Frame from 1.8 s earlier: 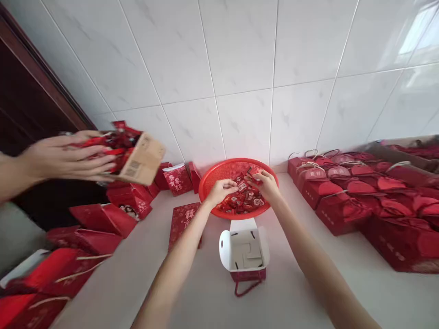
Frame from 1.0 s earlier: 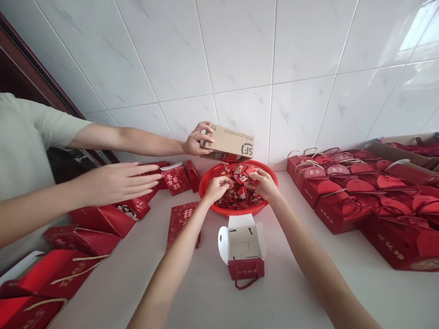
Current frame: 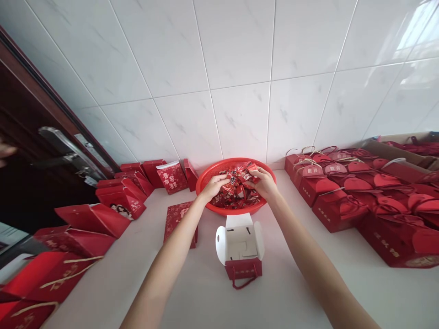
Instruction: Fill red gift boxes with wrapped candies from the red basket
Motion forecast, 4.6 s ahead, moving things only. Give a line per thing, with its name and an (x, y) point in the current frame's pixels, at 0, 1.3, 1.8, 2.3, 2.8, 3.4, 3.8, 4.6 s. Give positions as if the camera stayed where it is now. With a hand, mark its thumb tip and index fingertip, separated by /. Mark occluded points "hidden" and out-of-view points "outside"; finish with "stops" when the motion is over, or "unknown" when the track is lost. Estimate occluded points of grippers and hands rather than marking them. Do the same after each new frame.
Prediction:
bunch of small red wrapped candies: (252, 170) (249, 171) (250, 170) (256, 169) (257, 169) stops
left hand: (232, 179)/(235, 180) (241, 192)/(231, 197) (236, 201)/(243, 190) (232, 204)/(234, 184) (232, 197)/(229, 180) (231, 193)/(234, 191) (245, 180)/(244, 176) (247, 178)/(241, 176)
right hand: (248, 171)/(253, 169) (248, 172)/(253, 171) (249, 172)/(252, 170) (252, 171)/(257, 170) (254, 170)/(258, 169) (260, 168)/(265, 169) stops

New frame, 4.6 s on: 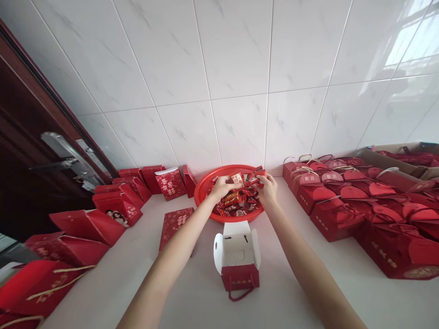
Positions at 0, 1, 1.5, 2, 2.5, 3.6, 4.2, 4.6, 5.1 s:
bunch of small red wrapped candies: (258, 176) (235, 200) (232, 206) (235, 207) (238, 204) (239, 204) (232, 218) (237, 261) (237, 259)
red and white candy packets: (235, 180) (219, 224) (219, 229) (222, 233) (223, 228) (227, 236) (234, 262) stops
left hand: (245, 185)/(240, 183) (227, 229)/(226, 225) (228, 228)/(225, 227) (230, 233)/(222, 233) (224, 221)/(227, 216) (228, 228)/(228, 229) (224, 222)/(229, 219) (224, 237)/(219, 239) (219, 241)/(220, 236)
right hand: (257, 175)/(261, 175) (236, 207)/(226, 194) (232, 213)/(223, 199) (236, 215)/(226, 200) (240, 216)/(229, 203) (236, 217)/(235, 205) (222, 238)/(233, 221) (221, 233)/(240, 222) (232, 236)/(233, 228)

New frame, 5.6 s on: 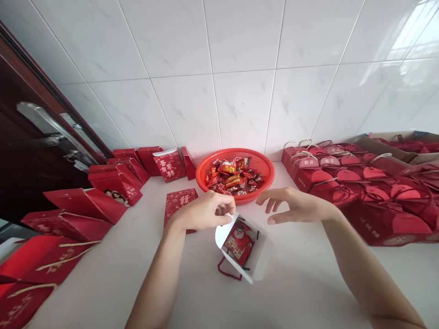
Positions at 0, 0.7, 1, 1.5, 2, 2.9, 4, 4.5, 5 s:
red gift box with red cord handles: (241, 249) (243, 237) (240, 241) (240, 240) (240, 240) (241, 242) (245, 249) (242, 247) (249, 247)
left hand: (231, 221)/(230, 219) (237, 212)/(235, 218) (230, 246)/(227, 225) (233, 233)/(232, 220) (242, 230)/(244, 216) (251, 240)/(260, 217) (251, 253)/(267, 197) (232, 241)/(230, 230) (236, 249)/(243, 224)
right hand: (267, 225)/(258, 208) (260, 250)/(247, 220) (252, 245)/(245, 222) (264, 233)/(258, 213) (249, 243)/(244, 225) (258, 214)/(257, 226) (261, 203)/(260, 202) (258, 206)/(261, 205) (256, 204)/(258, 205)

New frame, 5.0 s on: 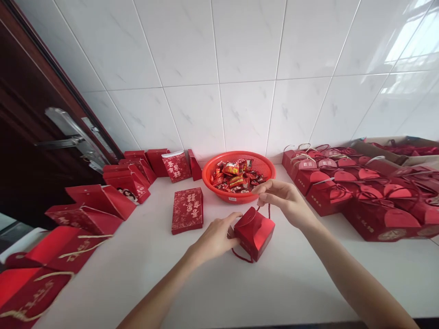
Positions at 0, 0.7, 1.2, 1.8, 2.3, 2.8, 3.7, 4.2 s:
red gift box with red cord handles: (254, 234) (259, 219) (272, 219) (271, 225) (270, 227) (269, 226) (298, 223) (352, 217)
left hand: (241, 241)/(247, 219) (255, 192)/(257, 171) (275, 205)/(270, 168) (277, 217)/(265, 172) (270, 225)/(266, 209) (273, 225)/(265, 209) (265, 230)/(261, 212) (262, 232)/(263, 223)
right hand: (259, 195)/(261, 197) (261, 187)/(260, 190) (265, 193)/(262, 183) (268, 202)/(258, 186) (268, 201)/(262, 187) (280, 210)/(262, 200) (315, 191)/(306, 190) (357, 190)/(352, 191)

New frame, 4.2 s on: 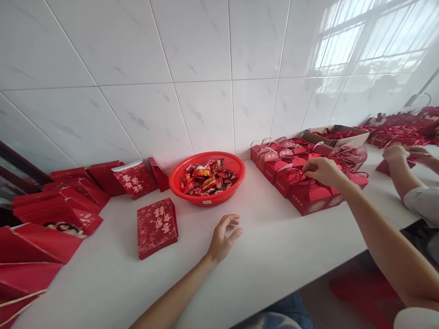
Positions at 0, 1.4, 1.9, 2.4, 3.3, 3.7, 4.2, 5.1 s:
red gift box with beige rope handles: (14, 313) (14, 313) hidden hidden (235, 224) (231, 223) (223, 228) (219, 228)
left hand: (240, 228)/(240, 219) outside unknown
right hand: (309, 172)/(305, 173) (244, 243)/(243, 250) (245, 240)/(244, 248) (244, 242)/(244, 249) (247, 224)/(235, 215) (244, 217)/(244, 207) (237, 223)/(235, 209) (210, 177)/(209, 178)

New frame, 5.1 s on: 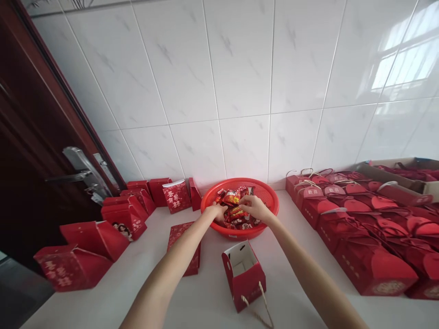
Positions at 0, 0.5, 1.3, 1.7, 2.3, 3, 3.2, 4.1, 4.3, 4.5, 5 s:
left hand: (227, 228)/(230, 214) (233, 212)/(232, 210) (233, 203)/(236, 185) (232, 199)/(235, 187) (240, 199)/(242, 195) (241, 202)/(242, 200) (238, 201)/(241, 194) (237, 201)/(236, 187) (239, 202)/(237, 188) stops
right hand: (240, 207)/(239, 208) (241, 204)/(240, 205) (239, 201)/(240, 204) (241, 197)/(248, 202) (243, 193)/(248, 196) (239, 203)/(243, 199) (242, 198)/(245, 195) (242, 202)/(240, 189) (240, 203)/(239, 190) (242, 199)/(244, 194) (247, 200)/(241, 195)

